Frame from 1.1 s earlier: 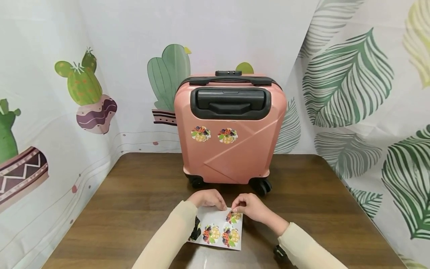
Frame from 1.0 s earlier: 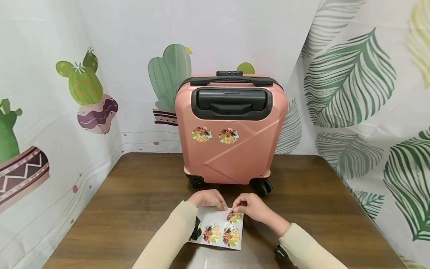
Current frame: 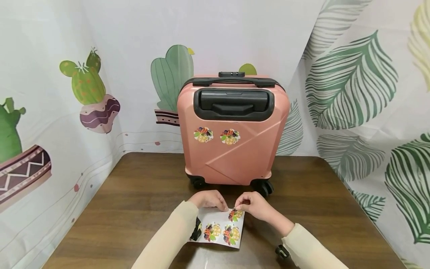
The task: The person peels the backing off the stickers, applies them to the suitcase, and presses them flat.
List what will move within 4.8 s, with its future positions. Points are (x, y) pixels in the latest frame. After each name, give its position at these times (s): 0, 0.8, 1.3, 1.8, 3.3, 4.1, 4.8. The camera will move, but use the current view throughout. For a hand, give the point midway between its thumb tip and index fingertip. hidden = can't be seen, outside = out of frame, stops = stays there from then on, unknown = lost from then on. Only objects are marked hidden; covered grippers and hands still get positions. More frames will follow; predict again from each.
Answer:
round fruit sticker: (236, 214) (241, 215) (242, 212) (246, 201) (253, 169) (258, 153) (259, 139)
right hand: (237, 208) (243, 209) (244, 206) (249, 196) (262, 164) (267, 151) (270, 138)

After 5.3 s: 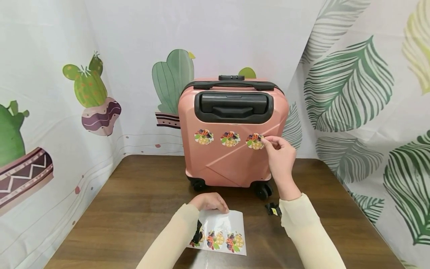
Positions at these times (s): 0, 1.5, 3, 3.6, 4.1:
right hand: (265, 138) (264, 137) (258, 165) (258, 176) (257, 189)

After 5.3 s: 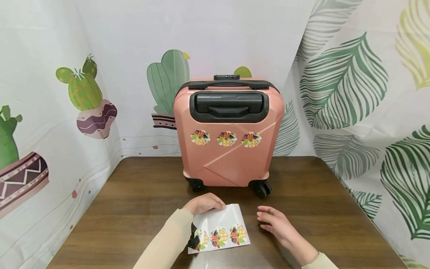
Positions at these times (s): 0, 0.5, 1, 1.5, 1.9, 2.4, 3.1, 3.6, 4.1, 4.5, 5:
white sticker backing sheet: (218, 227) (220, 227) (224, 228) (225, 226) (228, 227) (234, 228) (239, 231) (244, 235) stops
round fruit sticker: (238, 235) (240, 227) (244, 218) (241, 210) (242, 206) (241, 203) (234, 205) (229, 215) stops
left hand: (226, 210) (224, 207) (225, 204) (221, 201) (220, 202) (220, 206) (222, 199) (223, 204) (222, 210) stops
right hand: (259, 212) (260, 218) (256, 222) (249, 224) (248, 219) (249, 212) (244, 210) (240, 212) (237, 210) (235, 211) (228, 209)

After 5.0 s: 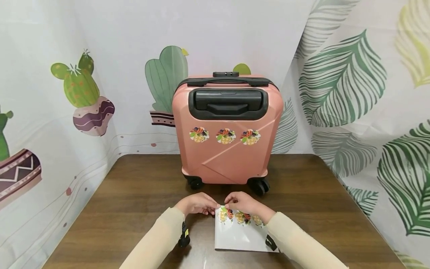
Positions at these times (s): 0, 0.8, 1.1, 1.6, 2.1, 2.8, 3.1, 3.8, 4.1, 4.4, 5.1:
white sticker backing sheet: (245, 229) (243, 227) (241, 228) (240, 228) (240, 227) (239, 227) (239, 227) (239, 230) (239, 232) stops

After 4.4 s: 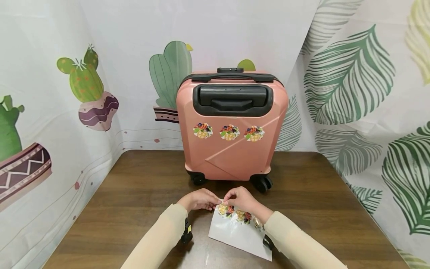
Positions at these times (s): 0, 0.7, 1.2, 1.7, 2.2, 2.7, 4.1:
round fruit sticker: (226, 210) (226, 211) (226, 211) (227, 212) (228, 212) (229, 210) (235, 204)
right hand: (225, 204) (226, 205) (227, 206) (228, 206) (229, 206) (231, 205) (237, 198)

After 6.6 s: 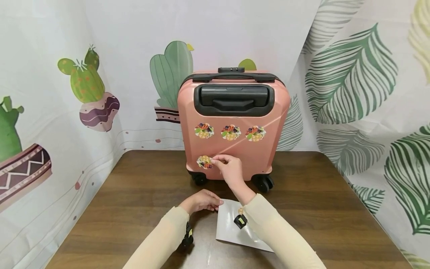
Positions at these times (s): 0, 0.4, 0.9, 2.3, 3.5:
round fruit sticker: (205, 162) (203, 159) (203, 155) stops
right hand: (212, 160) (211, 158) (210, 154) (210, 149) (210, 149)

